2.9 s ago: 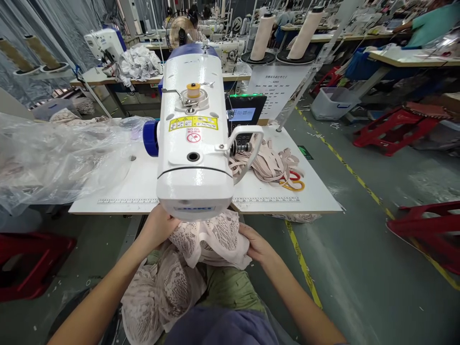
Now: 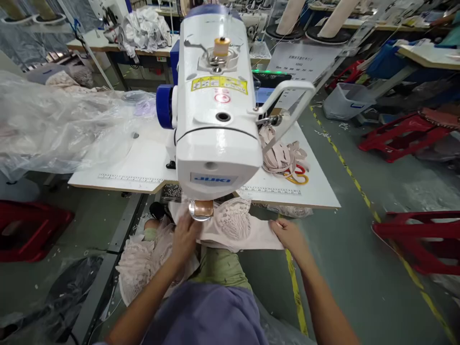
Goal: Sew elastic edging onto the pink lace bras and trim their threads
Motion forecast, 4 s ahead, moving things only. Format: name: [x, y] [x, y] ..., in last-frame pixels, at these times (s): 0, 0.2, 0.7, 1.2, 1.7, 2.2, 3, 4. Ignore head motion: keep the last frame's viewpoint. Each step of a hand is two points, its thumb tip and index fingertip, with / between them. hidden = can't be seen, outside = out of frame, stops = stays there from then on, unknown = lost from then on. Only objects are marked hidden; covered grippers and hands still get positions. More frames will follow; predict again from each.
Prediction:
pink lace bra: [231, 226] [222, 230] [211, 230] [249, 214] stops
pink lace bra: [149, 261] [149, 261] [156, 268] [188, 280] [222, 262] [207, 245] [208, 230] [214, 229]
right hand: [269, 221]/[280, 231] [240, 224]/[243, 216] [214, 228]/[218, 216] [190, 302]/[182, 281] [230, 266]/[226, 230] [212, 218]/[216, 228] [211, 205]/[209, 204] [240, 233]/[236, 242]

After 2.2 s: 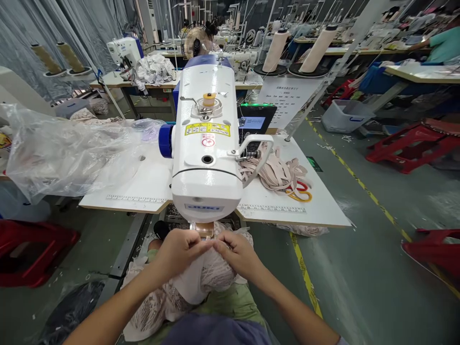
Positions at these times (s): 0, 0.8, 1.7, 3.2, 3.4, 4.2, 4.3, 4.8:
pink lace bra: [210, 270] [208, 247] [218, 252] [232, 246] stops
left hand: [208, 241]/[188, 251] [190, 222]/[185, 230] [186, 228]/[186, 226] [214, 235]/[198, 215] [213, 237]/[187, 216] [210, 243]/[204, 232] [210, 242]/[205, 233] [205, 230]/[200, 225]
right hand: [213, 240]/[218, 251] [213, 227]/[211, 225] [243, 257]/[240, 266] unknown

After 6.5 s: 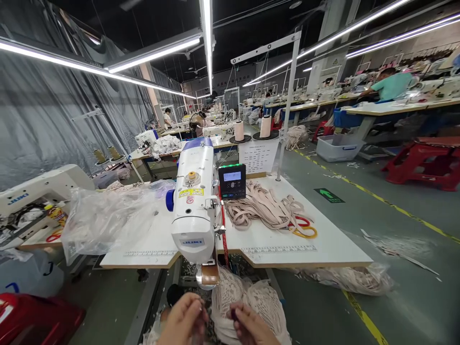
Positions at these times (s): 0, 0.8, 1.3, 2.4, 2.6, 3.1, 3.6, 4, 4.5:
orange bobbin: [192, 176] hidden hidden [157, 170] [168, 160] [149, 169] [168, 169] [181, 170] hidden
left hand: [201, 301]/[200, 309] [175, 151]/[174, 161] [180, 165]/[176, 169] [153, 157]/[145, 174] [160, 152]/[149, 169] [151, 154]/[141, 168] [159, 164]/[154, 178] [172, 168]/[166, 181] [179, 168]/[172, 178]

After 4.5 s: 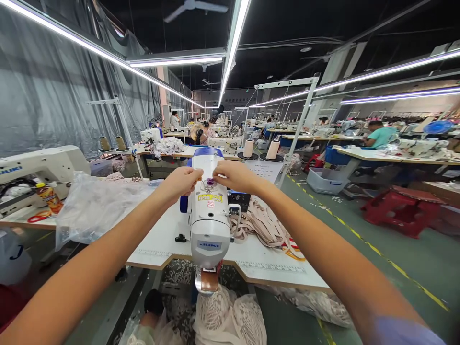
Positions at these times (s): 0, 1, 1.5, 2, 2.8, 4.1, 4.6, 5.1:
left hand: [204, 171]/[198, 179] [180, 220]/[172, 229] [192, 323]/[189, 334] [200, 344]/[202, 327] [208, 341]/[211, 324] [189, 335]/[191, 334] outside [208, 343]/outside
right hand: [211, 177]/[213, 180] [195, 179]/[197, 175] [226, 321]/[227, 318] outside outside/[211, 339] outside/[215, 340] outside outside

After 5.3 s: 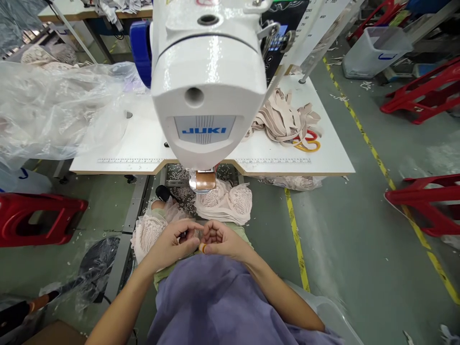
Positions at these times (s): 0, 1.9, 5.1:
left hand: [199, 237]/[204, 233] [208, 207]/[208, 203] [211, 217]/[207, 199]
right hand: [203, 251]/[205, 236] [206, 219]/[206, 214] [276, 185]/[264, 187]

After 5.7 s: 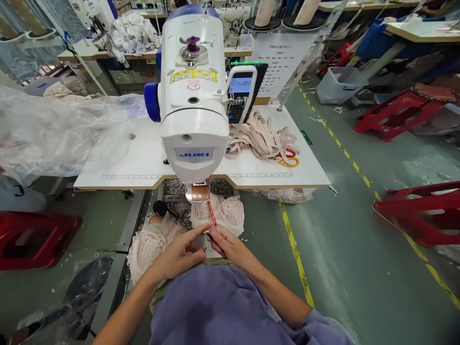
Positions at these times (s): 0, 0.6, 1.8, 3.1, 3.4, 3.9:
metal bobbin case: hidden hidden [198, 232] hidden [201, 216] hidden
thread snips on red cord: [213, 237] [212, 239] [215, 233] [218, 222] hidden hidden
left hand: [207, 254]/[210, 224] [202, 253]/[203, 222] [198, 234]/[194, 232] unknown
right hand: [214, 228]/[211, 240] [203, 239]/[201, 244] [203, 231]/[206, 239] [209, 222]/[204, 218] [202, 217]/[199, 213] [192, 198]/[192, 198]

